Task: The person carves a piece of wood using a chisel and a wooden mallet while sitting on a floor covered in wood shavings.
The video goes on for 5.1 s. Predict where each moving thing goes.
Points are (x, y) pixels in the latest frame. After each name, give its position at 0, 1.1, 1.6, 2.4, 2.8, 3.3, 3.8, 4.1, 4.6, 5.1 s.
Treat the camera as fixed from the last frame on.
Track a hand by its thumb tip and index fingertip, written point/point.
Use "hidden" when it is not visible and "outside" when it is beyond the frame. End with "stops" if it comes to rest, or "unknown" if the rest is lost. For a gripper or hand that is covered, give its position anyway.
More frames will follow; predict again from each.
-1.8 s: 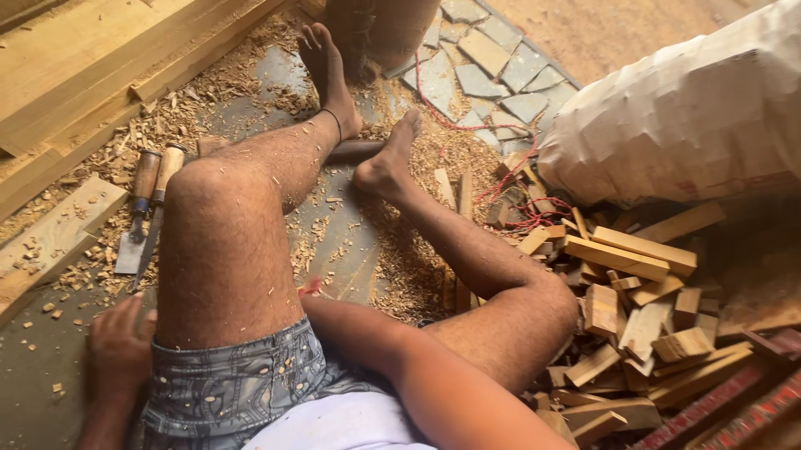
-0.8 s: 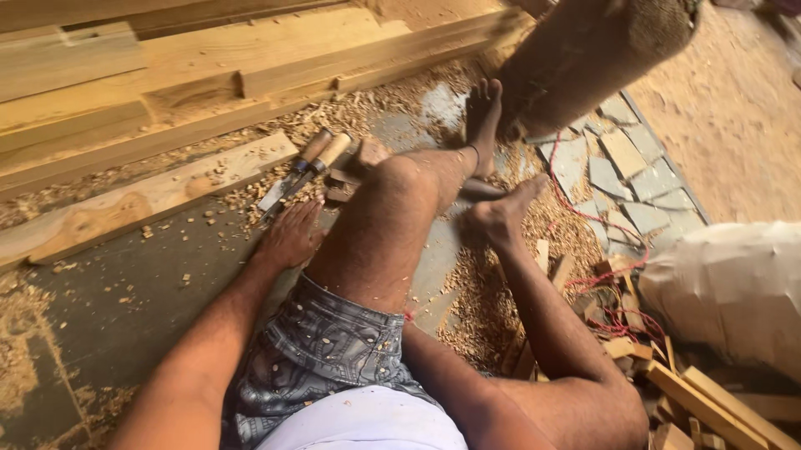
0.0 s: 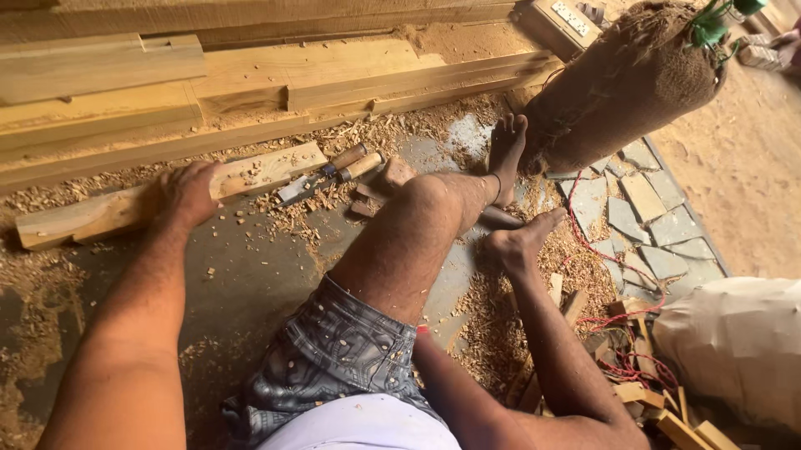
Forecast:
long pale wooden plank: (169, 196) (211, 286) (221, 258) (257, 264) (258, 246) (253, 249) (154, 329) (380, 253) (372, 254) (385, 252)
dark brown wooden block: (365, 201) hidden hidden (411, 262) (414, 268) (415, 273) (400, 265) (403, 273) stops
left hand: (221, 203)/(226, 154) (264, 296)/(289, 253) (284, 260)/(281, 227) (274, 283)/(274, 248) (271, 273)/(251, 249) (258, 278)/(243, 251) (281, 278)/(280, 262) (290, 282)/(287, 270) (282, 290)/(277, 280) (277, 301)/(271, 294)
right hand: (503, 237)/(556, 213) (506, 240)/(558, 217) (520, 245)/(563, 215) (405, 273)/(432, 255) (421, 279)/(415, 281) (414, 288)/(434, 282) (397, 279)/(417, 258) (399, 292)/(431, 264) (399, 299)/(428, 268) (408, 296)/(436, 272)

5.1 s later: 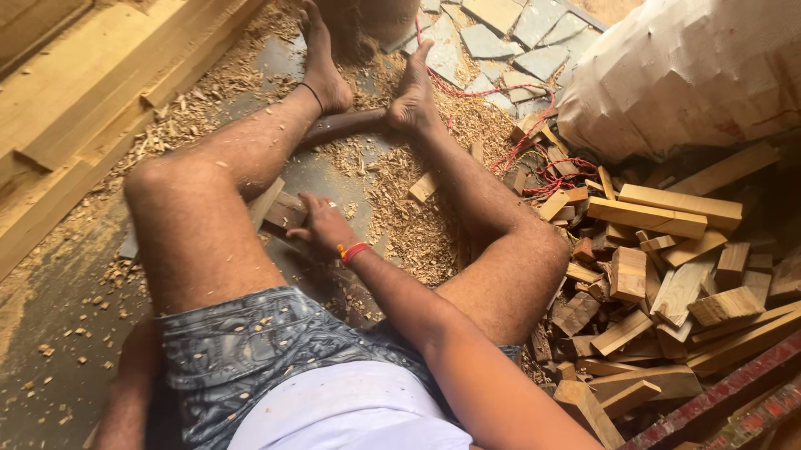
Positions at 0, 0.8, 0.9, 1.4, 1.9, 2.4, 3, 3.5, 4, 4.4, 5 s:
long pale wooden plank: (264, 204) (240, 211) stops
wooden mallet: (338, 126) (338, 126) (338, 126) (338, 126) (338, 126) (285, 132) (289, 157) (296, 171) (307, 181) stops
narrow chisel with pale wooden handle: (120, 176) (120, 176) (120, 176) (120, 176) (161, 158) (164, 175) (193, 179) (119, 106) (177, 117) (203, 128) (207, 124)
left hand: (173, 317)/(167, 314) (158, 316)/(167, 312) (83, 318)/(96, 313) (11, 139)/(0, 125) (162, 163)/(159, 165) (149, 161)/(142, 176) (191, 196)/(186, 174) (131, 101)/(127, 74) (209, 119)/(209, 101) (236, 130)/(233, 111) (239, 132)/(237, 130)
right hand: (289, 232)/(303, 193) (249, 257)/(265, 266) (253, 258)/(270, 267) (290, 228)/(295, 217) (307, 162)/(314, 146) (331, 136)/(331, 117) (301, 190)/(328, 187) (308, 225)/(338, 210) (307, 226)/(332, 204) (296, 221)/(318, 200) (299, 219)/(317, 200)

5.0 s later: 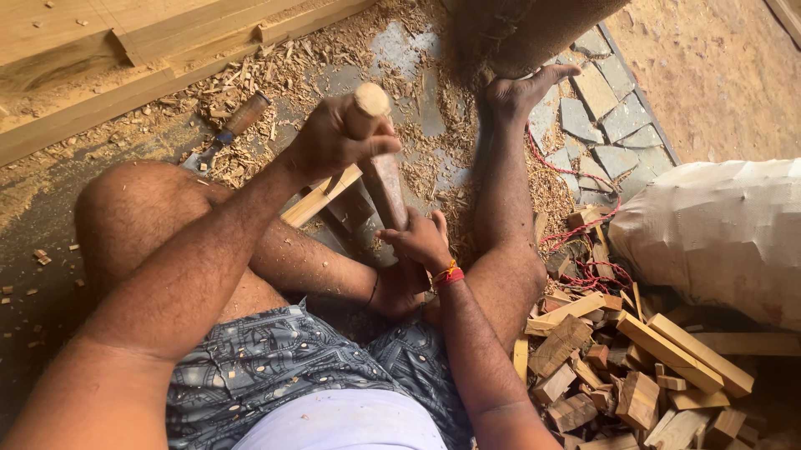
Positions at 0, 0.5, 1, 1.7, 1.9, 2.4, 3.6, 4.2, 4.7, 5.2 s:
wooden mallet: (386, 194) (433, 127) (720, 223) (532, 150) (565, 173) (679, 248) (505, 199) (511, 196) (662, 229) (404, 142)
narrow chisel with pale wooden handle: (360, 125) (370, 130) (380, 140) (325, 113) (403, 154) (398, 126) (342, 127) (374, 136) (356, 158) (330, 173)
left hand: (396, 152)/(388, 144) (403, 161)/(390, 135) (410, 162)/(397, 141) (377, 110)/(359, 108) (417, 181)/(415, 158) (421, 155)/(410, 133) (390, 135)/(376, 129) (421, 155)/(400, 135) (397, 177)/(380, 162) (379, 192)/(363, 173)
right hand: (379, 235)/(396, 219) (427, 217)/(449, 183) (694, 216)/(736, 170) (500, 246)/(542, 202) (502, 265)/(545, 235) (713, 248)/(768, 224) (480, 277)/(496, 257) (482, 278)/(501, 253) (565, 265)/(589, 253) (504, 184)/(518, 157)

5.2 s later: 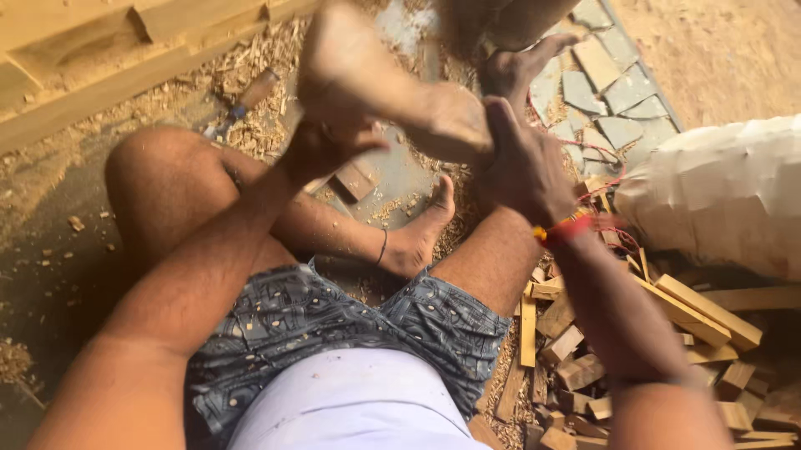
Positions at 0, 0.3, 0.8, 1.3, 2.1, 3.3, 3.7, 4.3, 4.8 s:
wooden mallet: (407, 103) (522, 121) (521, 197) (502, 197) (627, 113) (536, 176) (518, 186) (514, 187) (653, 179)
narrow chisel with pale wooden handle: (338, 135) (314, 102) (368, 81) (372, 88) (389, 86) (370, 111) (354, 93) (338, 93) (356, 105)
left hand: (385, 150)/(369, 133) (357, 98)/(348, 93) (413, 96)/(401, 80) (416, 97)/(410, 94) (426, 111)/(411, 98) (398, 104)/(389, 103) (396, 102)/(382, 101) (384, 94)/(373, 90) (396, 120)/(384, 114)
right hand: (504, 138)/(516, 110) (517, 208)/(539, 183) (500, 263)/(520, 232) (493, 264)/(512, 233) (551, 137)/(576, 102) (504, 240)/(516, 220) (493, 246)/(505, 221) (489, 246)/(499, 221) (656, 167)/(681, 140)

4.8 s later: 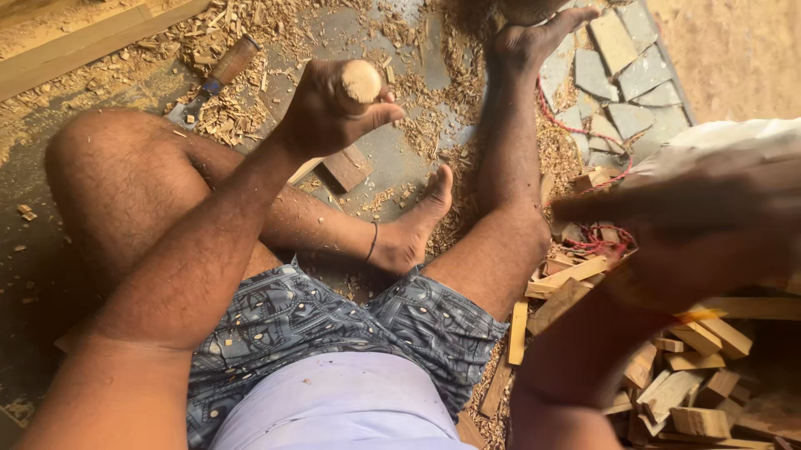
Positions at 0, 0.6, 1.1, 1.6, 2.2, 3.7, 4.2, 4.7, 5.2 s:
wooden mallet: (682, 202) (555, 106) (432, 199) (421, 200) (430, 197) hidden (567, 157) (552, 212) (545, 212)
narrow chisel with pale wooden handle: (353, 94) (339, 64) (363, 107) (372, 79) (399, 86) (400, 57) (368, 74) (429, 46) (435, 50)
left hand: (398, 114)/(385, 105) (398, 90)/(381, 88) (414, 112)/(400, 101) (413, 104)/(402, 93) (431, 116)/(427, 96) (432, 78)/(413, 65) (411, 94)/(395, 78) (434, 62)/(423, 50) (441, 74)/(427, 68)
right hand: (688, 190)/(719, 161) (511, 191)/(526, 166) (420, 243)/(419, 237) (413, 239)/(413, 233) (418, 242)/(421, 230) unknown

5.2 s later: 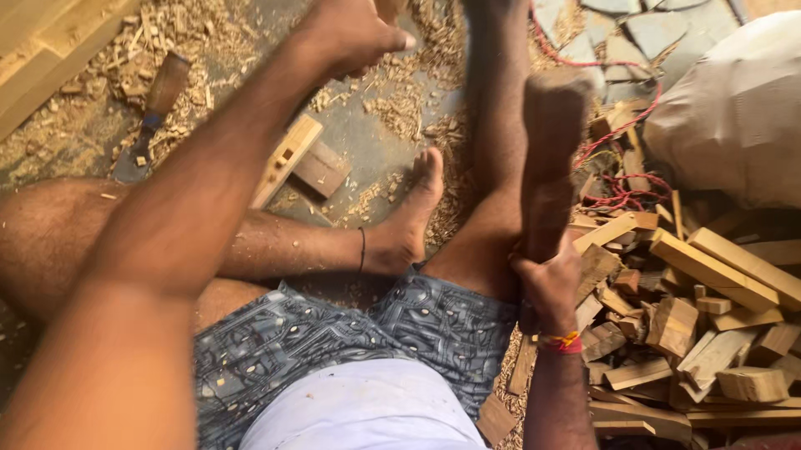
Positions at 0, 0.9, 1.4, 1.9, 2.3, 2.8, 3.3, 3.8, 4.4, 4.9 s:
wooden mallet: (549, 181) (548, 168) (548, 165) (703, 165) (699, 123) (737, 144) (512, 36) (605, 52) (583, 168) (591, 163)
narrow chisel with pale wooden handle: (386, 13) (271, 65) (259, 61) (288, 54) (319, 74) (317, 78) (283, 114) (326, 73) outside (307, 67)
left hand: (399, 42)/(382, 36) (337, 68)/(322, 59) (326, 51)/(308, 32) (352, 54)/(337, 39) (371, 102)/(354, 82) (367, 100)/(349, 84) (349, 126)/(333, 118) (373, 94)/(356, 80) (397, 11)/(389, 17) (362, 51)/(345, 54)
right hand: (515, 253)/(533, 236) (514, 249)/(528, 231) (514, 249)/(530, 231) (573, 229)/(587, 217) (655, 122)/(688, 99) (684, 118)/(728, 96) (542, 135)/(570, 109) (557, 103)/(577, 73) (536, 246)/(539, 232) (538, 244)/(540, 233)

